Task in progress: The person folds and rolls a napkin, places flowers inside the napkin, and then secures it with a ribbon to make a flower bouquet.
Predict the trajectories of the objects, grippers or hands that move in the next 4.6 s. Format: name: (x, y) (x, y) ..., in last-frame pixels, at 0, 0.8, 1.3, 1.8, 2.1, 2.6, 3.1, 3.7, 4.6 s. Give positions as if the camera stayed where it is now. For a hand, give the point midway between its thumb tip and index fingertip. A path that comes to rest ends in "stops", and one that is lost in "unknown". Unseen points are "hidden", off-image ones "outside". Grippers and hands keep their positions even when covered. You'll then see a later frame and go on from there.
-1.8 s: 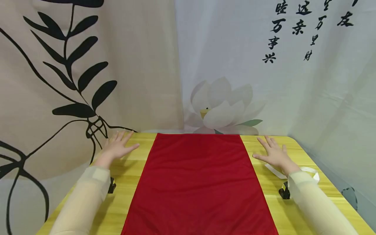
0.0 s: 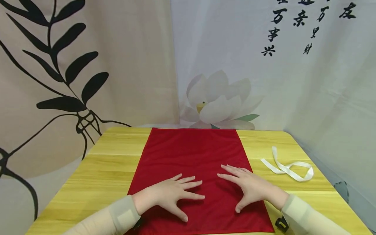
right hand: (222, 193) (227, 201) (232, 213) (232, 212) (238, 209) (233, 198) (233, 197) (241, 208) (239, 192)

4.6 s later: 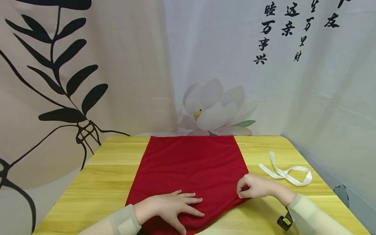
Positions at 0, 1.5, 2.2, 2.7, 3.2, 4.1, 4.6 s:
left hand: (191, 224) (187, 211) (182, 217) (179, 219) (164, 226) (158, 218) (157, 216)
right hand: (236, 197) (225, 181) (229, 184) (234, 180) (234, 174) (223, 160) (217, 153)

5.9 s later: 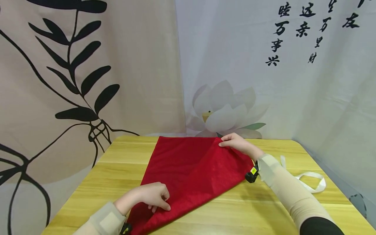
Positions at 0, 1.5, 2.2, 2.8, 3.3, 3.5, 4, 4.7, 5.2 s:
red cloth napkin: (192, 176) (188, 173) (184, 172) (181, 171) (178, 170) (177, 170) (176, 170) (173, 170) (172, 169)
left hand: (160, 207) (154, 203) (152, 203) (148, 202) (146, 202) (144, 202) (143, 200) (142, 197) (141, 192)
right hand: (215, 146) (199, 139) (191, 137) (188, 136) (182, 134) (181, 134) (180, 134) (177, 133) (177, 133)

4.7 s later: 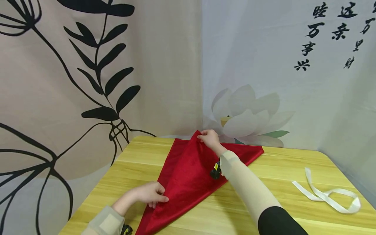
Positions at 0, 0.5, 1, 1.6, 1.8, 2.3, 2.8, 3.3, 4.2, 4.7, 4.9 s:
red cloth napkin: (190, 174) (189, 173) (188, 173) (187, 172) (186, 172) (186, 172) (185, 172) stops
left hand: (159, 200) (157, 194) (155, 195) (155, 196) (155, 196) (154, 195) (153, 195) (153, 193) stops
right hand: (195, 136) (194, 137) (192, 136) (192, 137) (191, 137) (187, 137) (184, 137) (183, 138) (180, 140) stops

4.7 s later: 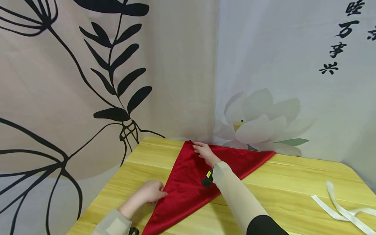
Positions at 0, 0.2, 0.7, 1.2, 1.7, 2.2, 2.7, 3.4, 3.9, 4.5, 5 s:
red cloth napkin: (194, 176) (194, 176) (194, 176) (194, 177) (194, 177) (204, 180) (204, 180) (204, 180) (208, 183) (208, 182) (204, 180)
left hand: (160, 195) (160, 195) (160, 195) (159, 196) (159, 196) (157, 198) (169, 210) (159, 226) (154, 226) (158, 216) (156, 215)
right hand: (190, 144) (189, 144) (187, 145) (187, 146) (188, 149) (189, 159) (176, 201) (173, 218) (164, 231) (165, 231) (163, 229)

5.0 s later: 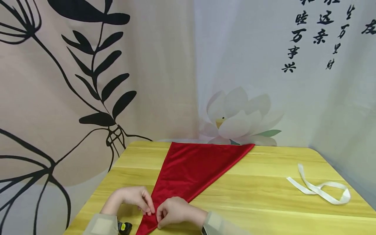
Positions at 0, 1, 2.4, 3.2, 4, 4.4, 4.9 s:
left hand: (148, 212) (146, 203) (147, 203) (157, 205) (155, 201) (154, 203) (150, 206)
right hand: (156, 224) (161, 211) (161, 211) (163, 202) (170, 206) (171, 209) (170, 210)

